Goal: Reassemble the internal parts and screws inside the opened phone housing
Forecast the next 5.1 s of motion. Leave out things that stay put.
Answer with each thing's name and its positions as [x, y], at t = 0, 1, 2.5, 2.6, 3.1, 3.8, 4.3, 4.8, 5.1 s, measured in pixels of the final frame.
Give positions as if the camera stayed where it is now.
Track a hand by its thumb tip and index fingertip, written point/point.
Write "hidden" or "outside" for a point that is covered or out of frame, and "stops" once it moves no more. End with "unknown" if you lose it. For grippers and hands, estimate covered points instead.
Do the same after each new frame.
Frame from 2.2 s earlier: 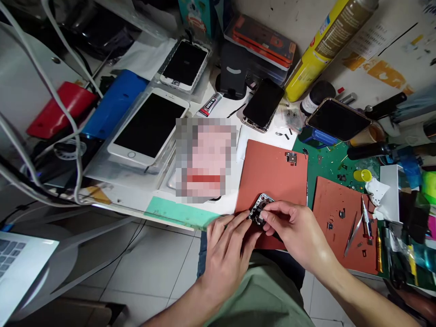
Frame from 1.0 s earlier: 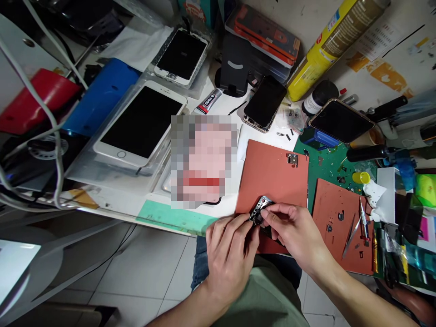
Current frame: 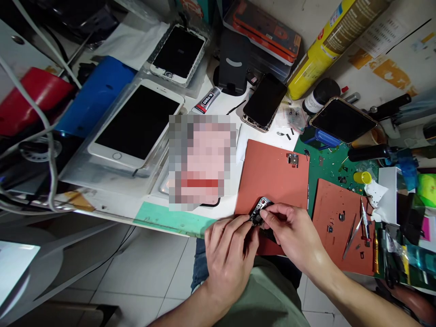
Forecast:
opened phone housing: [264, 215] [264, 214] [267, 214] [267, 214] [275, 220] [283, 225] [280, 225] stops
left hand: [250, 228]/[255, 225] [253, 224]/[254, 222] [253, 224]/[257, 225] [253, 224]/[257, 225] [254, 225]/[258, 224] [256, 219]/[254, 218] [257, 218]/[255, 216] [255, 217]/[251, 216] [257, 217]/[251, 216]
right hand: [260, 209]/[259, 221] [262, 210]/[261, 219] [271, 217]/[266, 224] [271, 217]/[266, 223] [285, 228]/[280, 233] [293, 257]/[300, 252] [291, 249]/[291, 239] [292, 250]/[292, 240] [295, 250]/[293, 240]

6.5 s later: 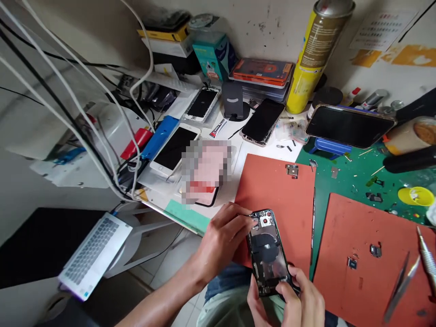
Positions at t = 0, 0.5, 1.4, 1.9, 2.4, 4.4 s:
opened phone housing: [266, 252] [265, 245] [261, 239] [259, 241] [259, 239] [273, 245]
left hand: [251, 221]/[256, 224] [253, 223]/[261, 222] [248, 223]/[260, 220] [245, 231]/[256, 220] [249, 223]/[259, 219] [251, 217]/[265, 220]
right hand: [259, 274]/[275, 286] [273, 252]/[275, 248] [269, 228]/[266, 228] [269, 228]/[266, 228] [268, 228]/[266, 228] [265, 275]/[268, 268]

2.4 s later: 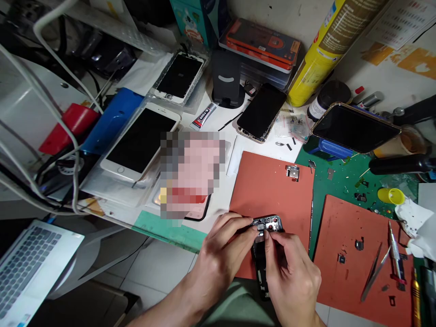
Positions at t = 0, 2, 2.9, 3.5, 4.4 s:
opened phone housing: [264, 253] [276, 255] [277, 251] stops
left hand: [250, 235]/[263, 232] [255, 230]/[267, 230] [261, 230]/[275, 226] [261, 230]/[276, 225] [267, 225]/[271, 221]
right hand: [272, 238]/[269, 238] [268, 287]/[269, 278] [287, 229]/[280, 231] stops

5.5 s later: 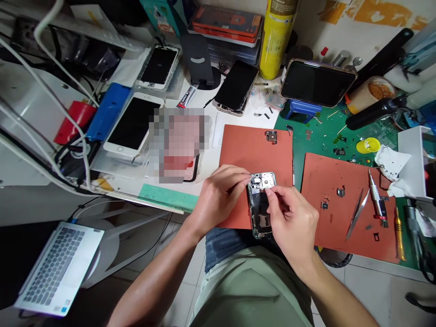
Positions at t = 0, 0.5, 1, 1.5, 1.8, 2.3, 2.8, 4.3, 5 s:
left hand: [248, 181]/[254, 182] [250, 183]/[254, 180] [249, 194]/[262, 186] [249, 193]/[260, 185] [245, 190]/[259, 179] [244, 192]/[260, 183] [246, 196]/[259, 181] stops
right hand: [274, 191]/[268, 193] [269, 239]/[278, 234] [255, 236]/[269, 225] [254, 235]/[270, 224] [254, 234]/[268, 224] [255, 232]/[267, 224] [253, 231]/[266, 225] stops

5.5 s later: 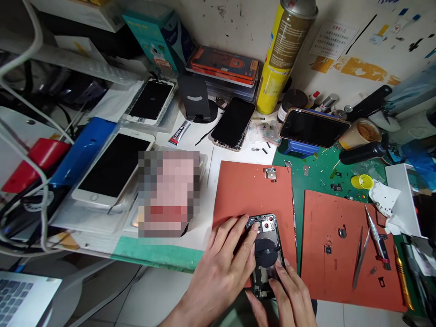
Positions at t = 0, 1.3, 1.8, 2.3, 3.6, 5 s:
silver screwdriver with red cap: [376, 236] [402, 231] [403, 211] [388, 208] [290, 243] [290, 252]
right hand: [253, 286]/[266, 279] [406, 238]/[391, 238] [422, 209]/[417, 210] [400, 210]/[410, 209] [298, 244]/[306, 234] [295, 255]/[304, 249]

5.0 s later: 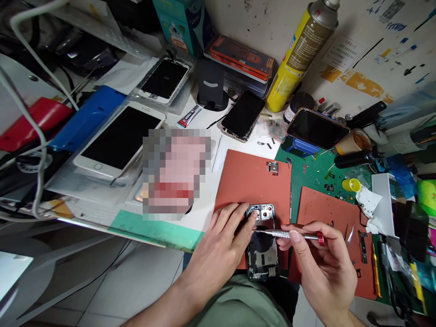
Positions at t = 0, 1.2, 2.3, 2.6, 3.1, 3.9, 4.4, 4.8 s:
silver screwdriver with red cap: [287, 235] [283, 215] [276, 207] [273, 212] [263, 214] [263, 214] [262, 212] [264, 211]
right hand: [293, 238]/[302, 232] [282, 213]/[292, 206] [277, 202]/[287, 198] [272, 209]/[272, 204] [262, 217]/[259, 216] [264, 212]/[256, 215] stops

